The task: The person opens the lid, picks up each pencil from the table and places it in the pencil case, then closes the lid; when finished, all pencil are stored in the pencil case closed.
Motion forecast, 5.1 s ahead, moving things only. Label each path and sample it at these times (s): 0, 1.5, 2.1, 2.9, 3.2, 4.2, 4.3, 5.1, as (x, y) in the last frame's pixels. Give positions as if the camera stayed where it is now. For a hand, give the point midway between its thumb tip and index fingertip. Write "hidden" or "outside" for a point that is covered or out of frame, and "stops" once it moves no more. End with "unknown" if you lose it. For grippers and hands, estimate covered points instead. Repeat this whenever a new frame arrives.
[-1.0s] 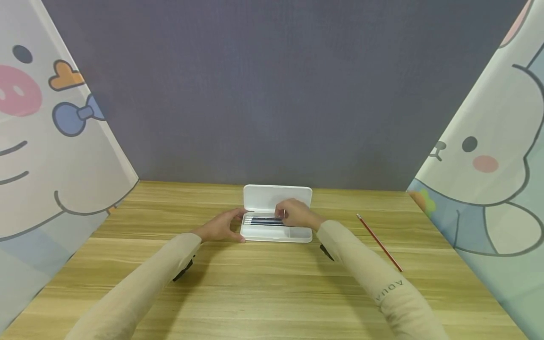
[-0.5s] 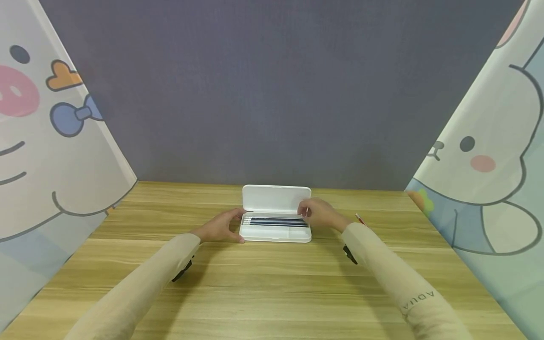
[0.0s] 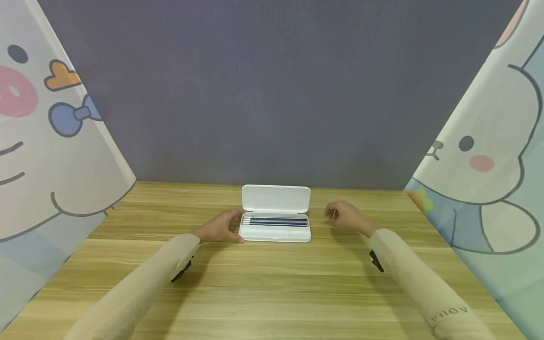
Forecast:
red pencil: hidden (379, 244) (378, 243) (376, 233) (368, 228) (312, 218) (306, 218) (275, 218)
right hand: (330, 222) (367, 228) (367, 230) (364, 226) (357, 227) (310, 225) (306, 224) (275, 221)

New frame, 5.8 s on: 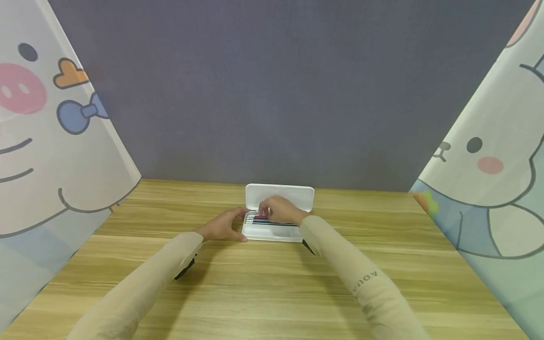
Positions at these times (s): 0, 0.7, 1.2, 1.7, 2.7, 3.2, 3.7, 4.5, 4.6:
red pencil: (266, 217) (265, 218) (267, 218) (280, 220) stops
right hand: (264, 220) (263, 222) (266, 220) (273, 212) (301, 184) (302, 186) (300, 188) (301, 193) (301, 193)

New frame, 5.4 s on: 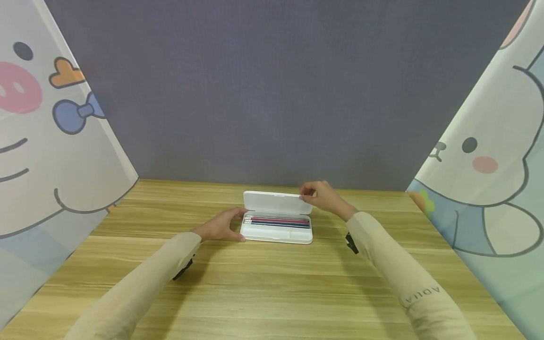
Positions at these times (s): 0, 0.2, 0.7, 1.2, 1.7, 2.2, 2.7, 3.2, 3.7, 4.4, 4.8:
right hand: (300, 200) (300, 203) (301, 212) (299, 221) (299, 228) (299, 233) (299, 233) (299, 234) (298, 231) (296, 226) (295, 224)

